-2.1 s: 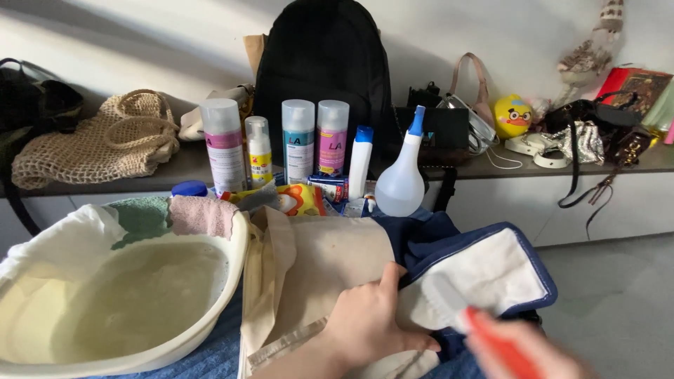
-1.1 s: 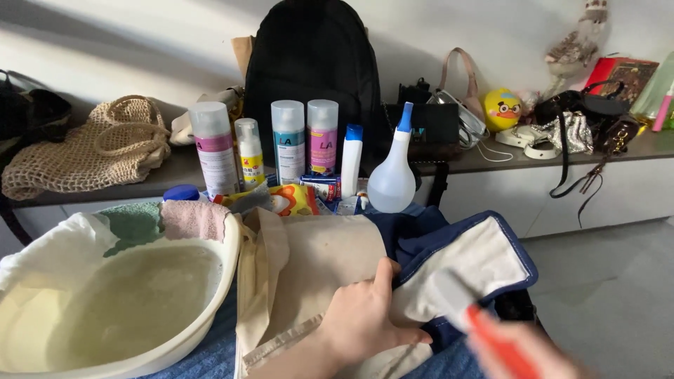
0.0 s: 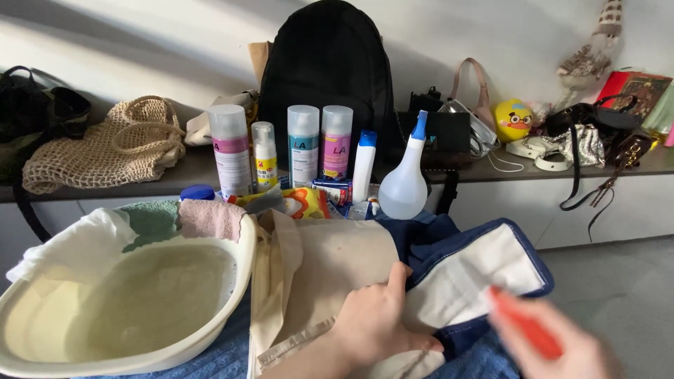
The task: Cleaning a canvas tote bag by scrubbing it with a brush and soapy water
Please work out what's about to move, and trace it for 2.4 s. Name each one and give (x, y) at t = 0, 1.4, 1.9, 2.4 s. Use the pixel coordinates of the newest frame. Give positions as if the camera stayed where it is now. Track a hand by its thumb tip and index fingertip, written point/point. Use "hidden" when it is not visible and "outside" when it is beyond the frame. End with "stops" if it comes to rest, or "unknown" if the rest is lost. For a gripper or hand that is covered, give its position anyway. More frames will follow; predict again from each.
scrub brush with red handle: (495, 298) (477, 302) (470, 322) (477, 327)
right hand: (487, 333)/(486, 308) (469, 313)/(473, 303) (469, 343)/(463, 332) (479, 347)/(469, 338)

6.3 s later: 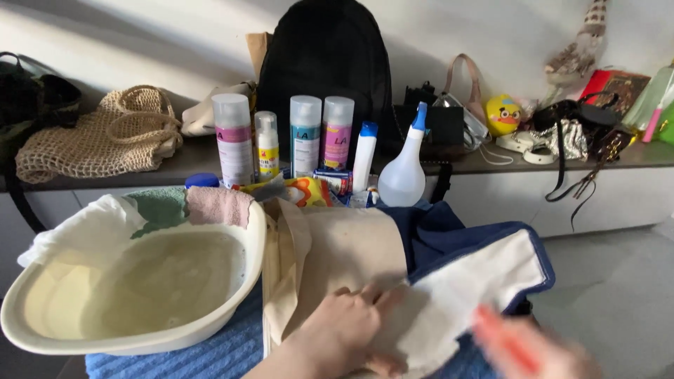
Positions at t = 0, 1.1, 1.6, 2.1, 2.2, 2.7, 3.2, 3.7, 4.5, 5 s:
scrub brush with red handle: (484, 317) (490, 312) (477, 308) (481, 306) (524, 272) (495, 294) (462, 309) (567, 267) (453, 343) (401, 316)
cream and navy canvas tote bag: (395, 279) (397, 277) (396, 275) (395, 277) (395, 276) (396, 278) (395, 276) (397, 276) (399, 289) (412, 294)
left hand: (402, 376)/(403, 287) (402, 373)/(392, 294) (403, 372)/(399, 286) (401, 373)/(400, 288) (401, 376)/(399, 287) (402, 375)/(398, 289) (399, 373)/(398, 290) (401, 371)/(400, 285) (315, 361)/(306, 335) (350, 328)/(336, 325)
right hand: (498, 326)/(498, 307) (485, 321)/(488, 329) (492, 324)/(487, 300) (492, 318)/(493, 306) (514, 296)/(526, 280) (491, 307)/(496, 304) (467, 325)/(457, 314) (559, 283)/(573, 265) (435, 359)/(451, 354) (375, 327)/(371, 317)

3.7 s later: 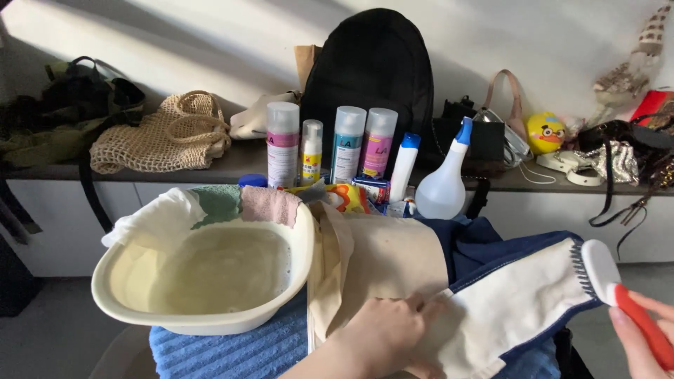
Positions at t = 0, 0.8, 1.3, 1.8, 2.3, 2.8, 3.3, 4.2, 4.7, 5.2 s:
scrub brush with red handle: (619, 295) (493, 361) (448, 324) (612, 238) (653, 132) outside (662, 89) (620, 230) (541, 300) (515, 286)
cream and navy canvas tote bag: (438, 287) (440, 300) (462, 303) (503, 255) (584, 217) (512, 125) (479, 135) (477, 286) (440, 300) (420, 307)
left hand: outside/(439, 297) (355, 362)/(347, 336) (401, 330)/(388, 325) (362, 312)/(349, 259) (416, 305)/(396, 246) (394, 85)/(390, 61) (393, 83)/(421, 70) (402, 375)/(416, 367) outside (318, 337)/(316, 330)
right hand: (611, 311)/(627, 293) (474, 375)/(490, 372) (422, 332)/(417, 323) (562, 209)/(565, 233) outside outside (669, 69)/(616, 63) (601, 248)/(592, 261) (524, 311)/(534, 331) (502, 295)/(503, 312)

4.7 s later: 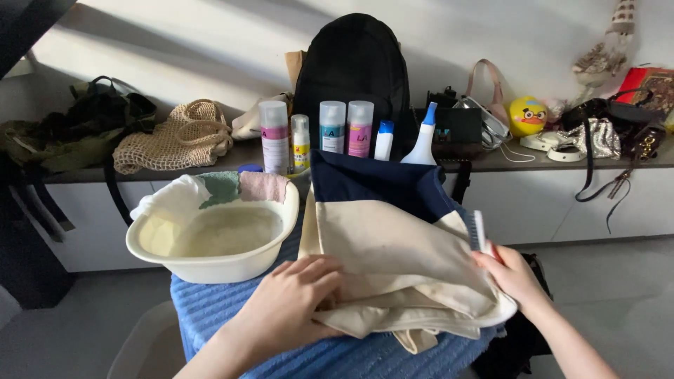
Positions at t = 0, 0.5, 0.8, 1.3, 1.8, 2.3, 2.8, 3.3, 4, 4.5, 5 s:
scrub brush with red handle: (487, 244) (462, 232) (466, 229) (480, 238) (522, 262) (502, 293) (503, 241) (510, 240) (446, 178) (246, 204) (220, 187)
cream and navy canvas tote bag: (395, 242) (378, 247) (378, 249) (381, 249) (373, 234) (378, 242) (377, 233) (379, 234) (356, 222) (353, 214) (348, 216)
left hand: (344, 331)/(336, 293) (292, 264)/(291, 259) (292, 264)/(300, 255) (306, 306)/(310, 265) (323, 283)/(336, 252) (318, 265)/(331, 262) (340, 280)/(326, 259) (307, 274)/(325, 257) (311, 282)/(319, 267) (303, 274)/(317, 263) (299, 276)/(314, 262)
right hand: (474, 254)/(483, 270) (452, 241)/(454, 255) (455, 238)/(461, 256) (466, 246)/(467, 262) (487, 260)/(492, 260) (484, 313)/(482, 292) (468, 248)/(481, 246) (476, 248)/(490, 246) (434, 209)/(436, 181) (244, 205)/(254, 206) (226, 194)/(225, 191)

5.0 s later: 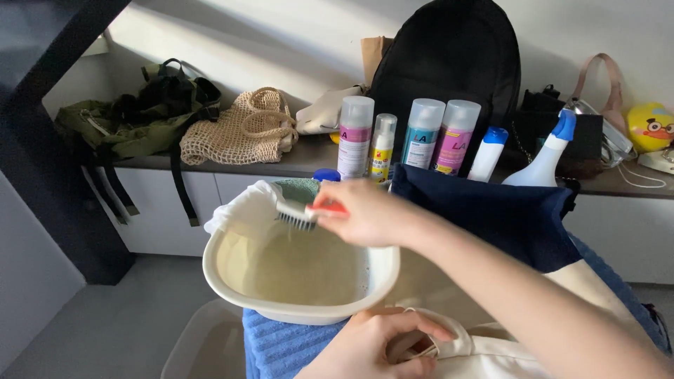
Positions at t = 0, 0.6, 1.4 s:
scrub brush with red handle: (312, 211) (342, 205) (347, 196)
cream and navy canvas tote bag: (505, 284) (511, 294) (517, 300)
left hand: (428, 363)/(449, 344) (438, 358)/(456, 348) (447, 360)/(460, 348)
right hand: (319, 221)/(316, 215) (353, 213)/(344, 204) (354, 213)/(347, 194)

